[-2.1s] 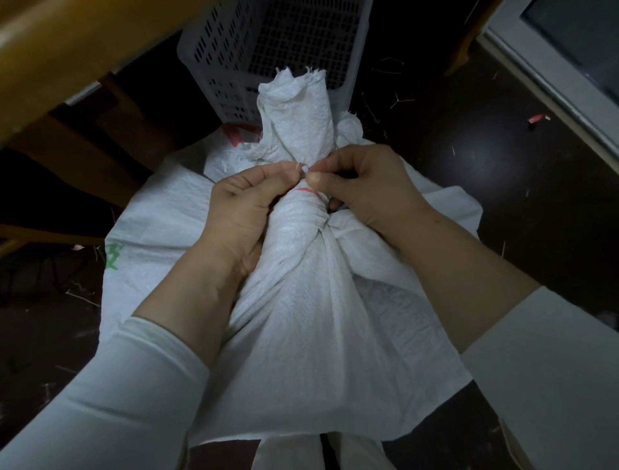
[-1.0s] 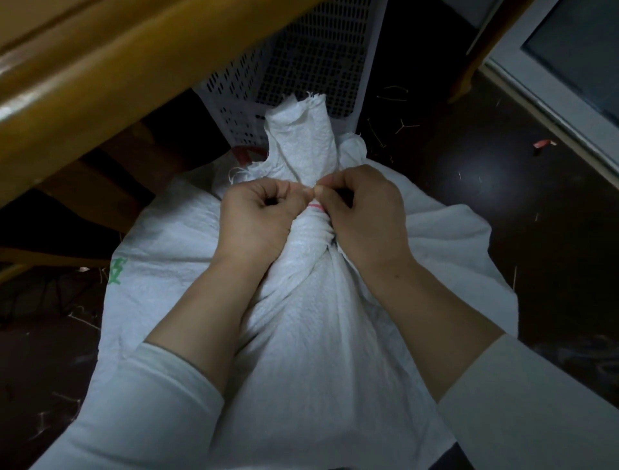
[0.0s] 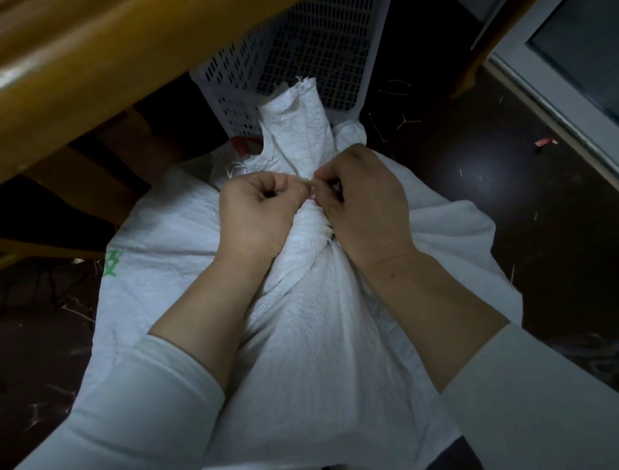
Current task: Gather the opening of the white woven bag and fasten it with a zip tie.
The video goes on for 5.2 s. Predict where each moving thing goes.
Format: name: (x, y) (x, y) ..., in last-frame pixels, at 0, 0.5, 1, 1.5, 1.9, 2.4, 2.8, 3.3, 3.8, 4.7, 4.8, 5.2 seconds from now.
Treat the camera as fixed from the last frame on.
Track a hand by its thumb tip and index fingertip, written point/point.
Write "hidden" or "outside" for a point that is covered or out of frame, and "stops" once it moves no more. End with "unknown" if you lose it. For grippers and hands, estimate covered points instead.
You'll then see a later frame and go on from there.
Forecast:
white woven bag: (309, 315) (309, 311) (311, 309) (312, 316) (317, 320) (322, 323) (321, 321) (317, 329) (334, 344) (336, 371) (335, 367) (325, 368)
white zip tie: (311, 187) (311, 182) (319, 183) (322, 188) (326, 196) (342, 204) (341, 193) (340, 189) (337, 218) (344, 248) (345, 238) (337, 219)
left hand: (305, 180)/(309, 184) (304, 180)/(309, 182) (314, 182)/(316, 186) (322, 189)/(325, 191) (323, 200)/(329, 192) (335, 213)/(320, 191) (344, 198)/(343, 188) (356, 192)/(348, 205) (358, 220)/(357, 221) (350, 248)/(359, 235) (348, 243)/(351, 232) (359, 232)/(351, 216)
right hand: (319, 176)/(324, 184) (318, 175)/(316, 177) (322, 188)/(321, 177) (325, 197)/(322, 183) (327, 203)/(327, 193) (348, 210)/(337, 199) (345, 193)/(343, 187) (349, 183)/(341, 185) (325, 199)/(360, 234) (343, 233)/(358, 272) (332, 220)/(354, 258) (341, 204)/(366, 252)

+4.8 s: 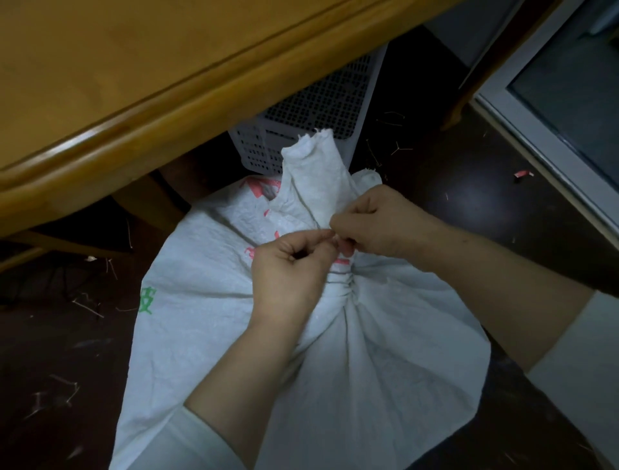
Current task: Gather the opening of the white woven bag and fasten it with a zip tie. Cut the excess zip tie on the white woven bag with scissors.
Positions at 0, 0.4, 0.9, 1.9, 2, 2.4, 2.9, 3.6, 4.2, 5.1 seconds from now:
white woven bag: (324, 329) (317, 320) (318, 322) (320, 327) (325, 323) (322, 312) (342, 325) (317, 300) (310, 308) (312, 295)
white zip tie: (335, 236) (329, 220) (331, 217) (334, 223) (337, 229) (351, 226) (381, 269) (345, 207) (315, 195) hidden
left hand: (337, 242)/(340, 234) (345, 233)/(341, 223) (341, 227)/(356, 228) (328, 220)/(340, 221) (335, 223)/(343, 227) (340, 211)/(353, 229) (360, 237)/(368, 260) (340, 196)/(332, 227) (373, 270)/(332, 200) outside
right hand: (327, 224)/(340, 251) (331, 210)/(346, 242) (325, 205)/(336, 235) (345, 268)/(294, 213) (357, 280)/(325, 237) (378, 231)/(376, 223) (388, 263)/(397, 272) (354, 237)/(363, 206) (368, 245)/(383, 158) outside

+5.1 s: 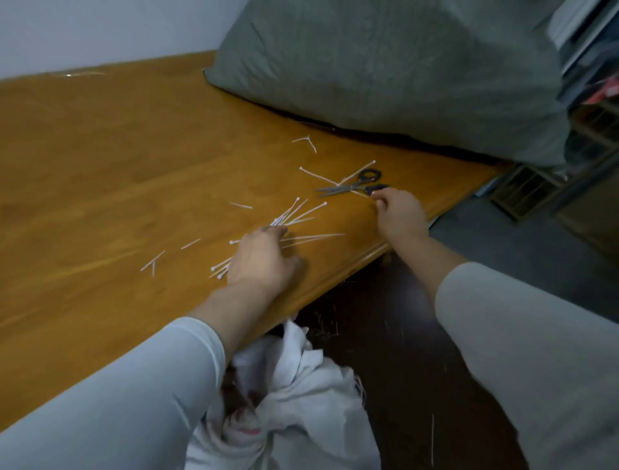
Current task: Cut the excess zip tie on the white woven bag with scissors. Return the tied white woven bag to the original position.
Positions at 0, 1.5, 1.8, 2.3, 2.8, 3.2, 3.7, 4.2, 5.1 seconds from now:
white woven bag: (290, 407) (290, 407) (290, 407) (290, 407) (290, 407) (290, 407) (290, 407) (290, 407) outside
black-handled scissors: (356, 185) (307, 354) (264, 463) outside (237, 464) outside (234, 466) (175, 349) (170, 308)
left hand: (302, 254)/(285, 221) (211, 376)/(238, 383) (232, 397)/(228, 383) (229, 384)/(232, 388) (232, 392)/(232, 397) (231, 392)/(235, 394) (183, 344)/(182, 328) (87, 372)/(105, 352) outside/(218, 426)
right hand: (382, 196)/(374, 189) (301, 379)/(343, 400) outside (243, 467)/outside (230, 438)/outside outside outside (165, 381)/(186, 381) (268, 441)/(235, 403)

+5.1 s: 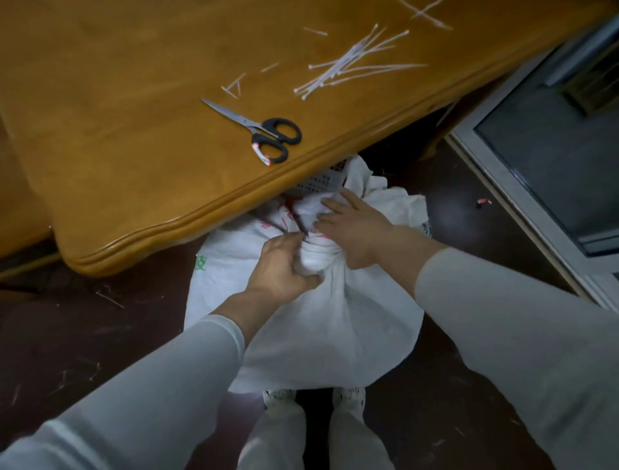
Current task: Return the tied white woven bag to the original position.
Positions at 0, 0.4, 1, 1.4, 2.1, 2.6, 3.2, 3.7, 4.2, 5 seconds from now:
white woven bag: (314, 286) (310, 289) (308, 300) (306, 307) (398, 334) outside hidden hidden hidden hidden
left hand: (324, 276)/(303, 234) (314, 281)/(284, 235) (298, 339)/(244, 271) (284, 339)/(267, 304) (449, 382)/(394, 328) outside unknown
right hand: (346, 246)/(314, 221) (341, 247)/(348, 236) (327, 273)/(320, 252) (329, 296)/(324, 277) (501, 328)/(508, 320) unknown

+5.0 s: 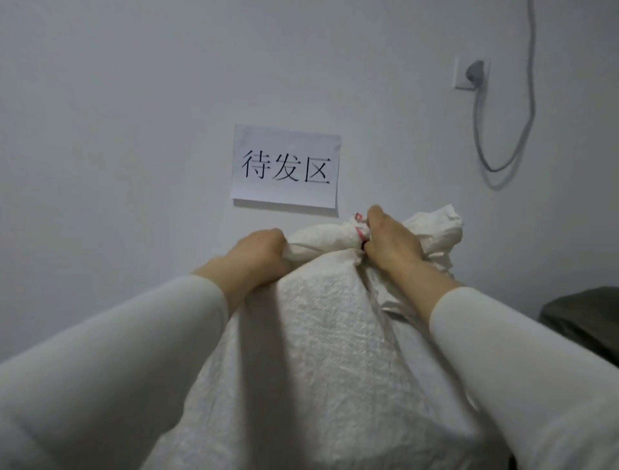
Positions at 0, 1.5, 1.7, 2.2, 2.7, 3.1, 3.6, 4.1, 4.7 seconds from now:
white woven bag: (324, 354) (298, 374) (305, 379) (302, 383) (339, 430) outside (461, 463) outside (393, 448)
left hand: (297, 261)/(282, 246) (300, 347)/(292, 269) (311, 355)/(307, 276) (309, 380)/(307, 291) (390, 406)/(376, 307) outside/(593, 404) outside/(595, 379) (560, 421)/(530, 340) (359, 436)/(337, 364)
right hand: (372, 238)/(371, 223) (320, 328)/(339, 276) (338, 314)/(354, 276) (339, 333)/(361, 293) (435, 381)/(455, 338) outside outside (609, 450)/(584, 396) (426, 413)/(418, 358)

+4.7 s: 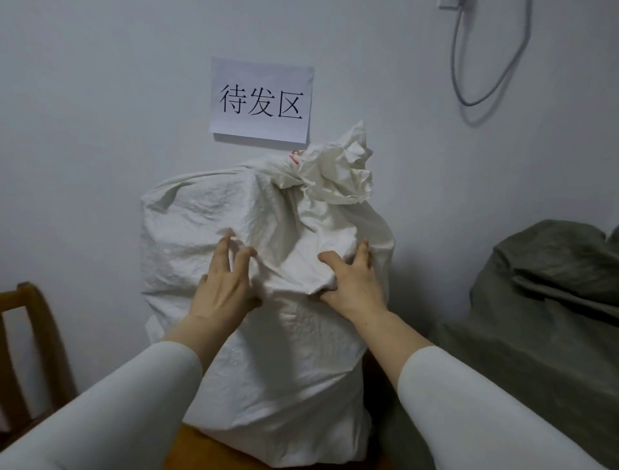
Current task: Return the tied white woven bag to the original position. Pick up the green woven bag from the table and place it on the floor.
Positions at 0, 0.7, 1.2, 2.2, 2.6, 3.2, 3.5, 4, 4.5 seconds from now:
white woven bag: (271, 305) (261, 288) (264, 283) outside stops
green woven bag: (537, 334) (537, 334) (537, 334) outside outside outside outside outside outside
left hand: (260, 304)/(250, 255) (292, 260)/(276, 252) (345, 251)/(327, 202) outside outside/(604, 263) outside outside outside outside
right hand: (312, 293)/(318, 256) (337, 254)/(342, 236) (381, 263)/(404, 224) outside outside outside outside outside outside

